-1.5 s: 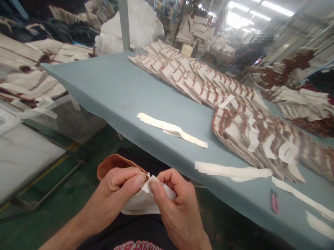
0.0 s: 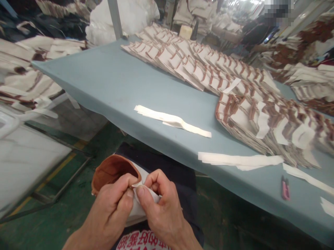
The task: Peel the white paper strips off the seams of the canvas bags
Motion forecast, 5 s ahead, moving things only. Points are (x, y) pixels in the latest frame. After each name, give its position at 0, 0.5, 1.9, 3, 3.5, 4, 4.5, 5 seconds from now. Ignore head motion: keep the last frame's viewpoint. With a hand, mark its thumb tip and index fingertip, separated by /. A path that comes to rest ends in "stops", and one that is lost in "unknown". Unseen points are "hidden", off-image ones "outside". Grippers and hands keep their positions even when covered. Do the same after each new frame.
canvas bag with brown lining: (127, 184) (132, 183) (134, 197) (138, 202) (142, 198) (136, 206) (138, 211) (137, 204)
right hand: (138, 187)/(145, 194) (138, 189)/(147, 196) (145, 190)/(145, 190) (153, 200)/(148, 205) (151, 199)/(150, 207) (154, 203)/(151, 216) (144, 204)/(154, 221) (142, 234)/(163, 215)

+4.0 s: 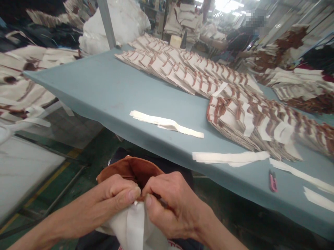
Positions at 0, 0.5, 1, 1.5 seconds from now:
canvas bag with brown lining: (135, 205) (137, 209) (135, 201) (148, 201)
left hand: (143, 189)/(122, 209) (133, 199)/(122, 223) (139, 213)/(141, 232) (138, 202)/(125, 223)
right hand: (151, 200)/(149, 212) (142, 202)/(152, 218) (141, 222)/(160, 210) (144, 208)/(170, 216)

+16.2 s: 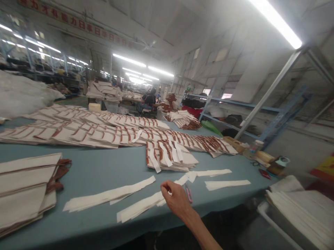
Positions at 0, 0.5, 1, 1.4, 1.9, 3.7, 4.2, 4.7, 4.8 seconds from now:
right hand: (165, 187)/(162, 191) (172, 183)/(170, 188) unknown

